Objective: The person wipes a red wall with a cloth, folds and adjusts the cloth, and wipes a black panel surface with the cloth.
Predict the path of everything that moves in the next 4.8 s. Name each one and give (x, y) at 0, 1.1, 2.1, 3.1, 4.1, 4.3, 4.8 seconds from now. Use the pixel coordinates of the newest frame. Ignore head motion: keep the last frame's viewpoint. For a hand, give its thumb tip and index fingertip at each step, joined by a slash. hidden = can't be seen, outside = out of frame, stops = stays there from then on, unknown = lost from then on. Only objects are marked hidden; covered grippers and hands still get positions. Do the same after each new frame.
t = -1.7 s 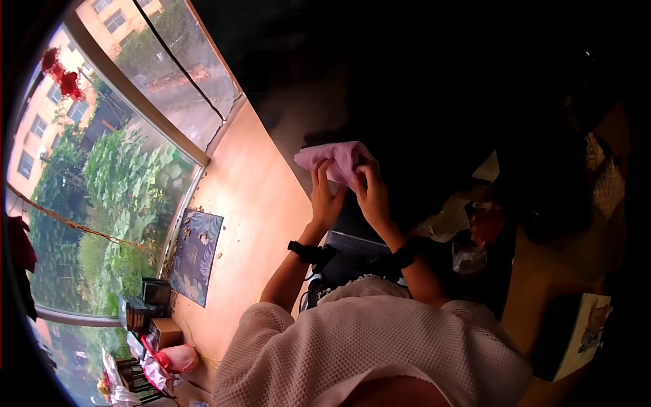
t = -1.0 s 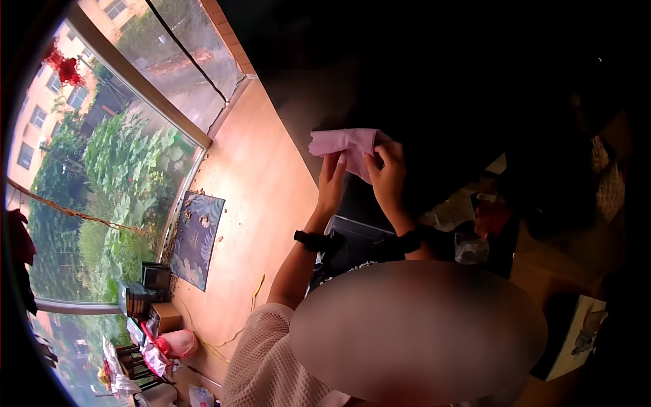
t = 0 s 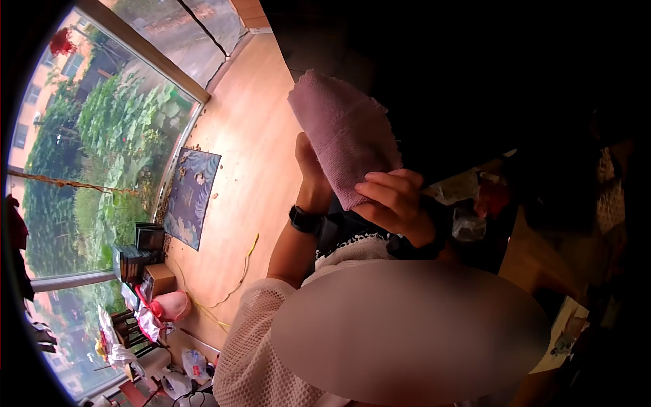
pink cleaning cloth: (346, 135) (405, 152) (453, 163) (445, 175) (474, 185) (472, 217) (446, 204)
left hand: (311, 133)/(339, 121) (359, 132)/(341, 96) (442, 214)/(435, 176) (453, 160)/(451, 144) (430, 200)/(457, 180) (414, 221)/(446, 204) (423, 219)/(439, 197)
right hand: (352, 202)/(357, 207) (452, 152)/(465, 141) (474, 138)/(474, 129) (473, 174)/(473, 162) (518, 156)/(509, 139) (521, 149)/(503, 147) (470, 213)/(462, 202)

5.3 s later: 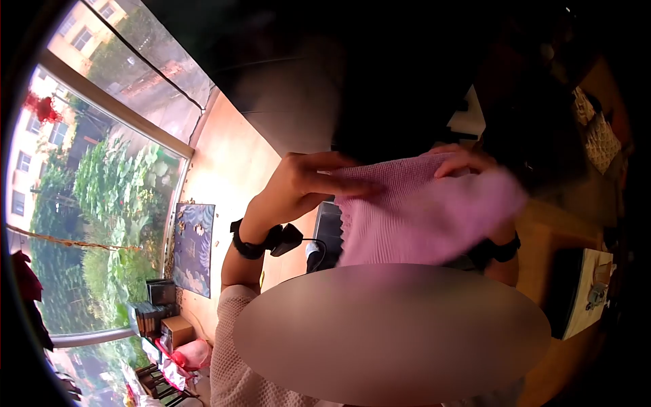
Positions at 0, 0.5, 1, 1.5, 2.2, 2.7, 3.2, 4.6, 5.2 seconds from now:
pink cleaning cloth: (422, 209) (387, 172) (382, 152) (416, 68) outside (416, 79) (377, 61) (251, 50) (236, 76)
left hand: (341, 189)/(361, 190) (321, 169)/(344, 172) (323, 153)/(350, 147) (385, 70)/(390, 53) (443, 31)/outside (413, 108)/(420, 81) (380, 91)/(374, 62) (255, 71)/(242, 52) (258, 89)/(228, 82)
right hand: (452, 178)/(445, 168) (445, 135)/(441, 123) (440, 124)/(436, 112) (439, 86)/(483, 70) (446, 11)/outside (423, 90)/(437, 66) (377, 69)/(380, 39) (242, 60)/(238, 44) (218, 92)/(210, 83)

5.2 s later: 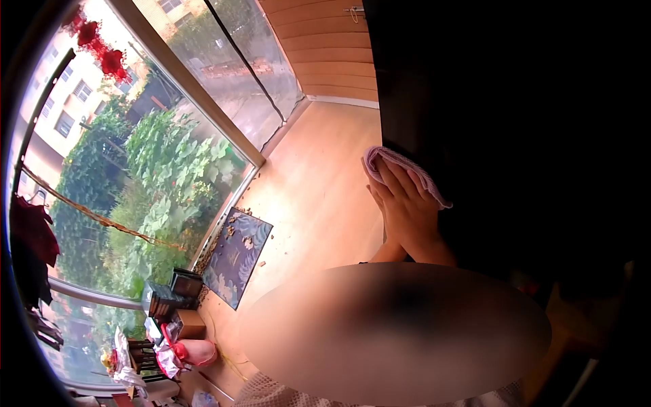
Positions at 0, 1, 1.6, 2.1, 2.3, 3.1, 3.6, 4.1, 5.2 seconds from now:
pink cleaning cloth: (407, 173) (564, 250) (577, 262) (545, 273) (574, 264) (610, 246) hidden hidden (548, 273)
left hand: (421, 196)/(390, 171) (547, 263)/(564, 251) (564, 281)/(580, 268) (535, 296)/(549, 281) (570, 299)/(581, 276) (604, 290)/(614, 251) unknown
right hand: (384, 189)/(375, 170) (557, 268)/(584, 259) (570, 281)/(592, 273) (539, 286)/(562, 279) (568, 282)/(587, 261) (599, 267)/(620, 256) unknown

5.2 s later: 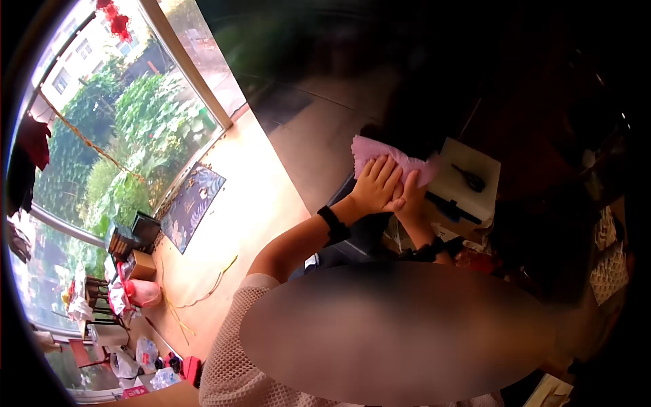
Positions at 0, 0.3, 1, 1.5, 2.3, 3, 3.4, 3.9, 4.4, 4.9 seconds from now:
pink cleaning cloth: (392, 166) (411, 83) (396, 153) (386, 179) (383, 193) (375, 207) (318, 167) (368, 195) (305, 151) (357, 190)
left hand: (404, 197)/(400, 162) (436, 152)/(422, 92) (404, 191)/(403, 159) (393, 203)/(392, 178) (387, 213)/(389, 193) (365, 221)/(374, 207) (311, 184)/(316, 167) (361, 213)/(370, 196) (305, 160)/(310, 161) (356, 197)/(355, 199)
right hand: (405, 170)/(405, 157) (419, 121)/(450, 87) (399, 179)/(410, 158) (396, 184)/(402, 174) (390, 197)/(397, 188) (379, 205)/(380, 208) (318, 168)/(322, 169) (376, 194)/(377, 194) (306, 154)/(307, 151) (360, 192)/(362, 188)

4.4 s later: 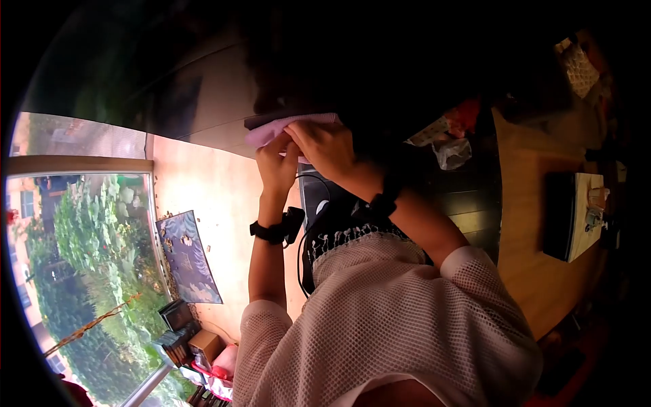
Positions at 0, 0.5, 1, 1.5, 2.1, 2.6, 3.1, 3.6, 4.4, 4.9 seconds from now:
pink cleaning cloth: (290, 130) (384, 129) (286, 137) (274, 146) (151, 132) (154, 124) (174, 129) (93, 95) (101, 23) hidden
left hand: (296, 141)/(302, 136) (386, 137)/(385, 140) (288, 145)/(287, 145) (274, 153)/(273, 149) (147, 142)/(154, 149) (158, 125)/(160, 127) (163, 148)/(155, 139) (97, 110)/(90, 88) (111, 23)/outside unknown
right hand: (299, 133)/(299, 129) (393, 130)/(393, 124) (291, 139)/(292, 136) (277, 150)/(277, 146) (141, 141)/(139, 136) (139, 146)/(146, 137) (153, 161)/(177, 169) (82, 116)/(60, 136) (109, 38)/(99, 26) unknown

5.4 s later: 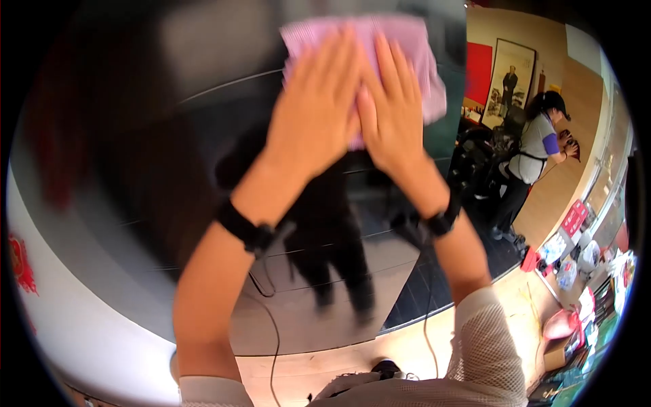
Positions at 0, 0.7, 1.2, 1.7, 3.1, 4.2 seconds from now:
pink cleaning cloth: (363, 79) (366, 63) (295, 28) (269, 53) (152, 119) (131, 184)
left hand: (357, 105)/(359, 53) (363, 99)/(363, 53) (290, 43)/(287, 4) (263, 86)/(261, 46) (140, 126)/(117, 104) (136, 207)/(122, 183)
right hand: (362, 95)/(359, 60) (361, 84)/(363, 52) (291, 29)/(294, 3) (265, 70)/(265, 45) (147, 110)/(130, 95) (134, 204)/(124, 181)

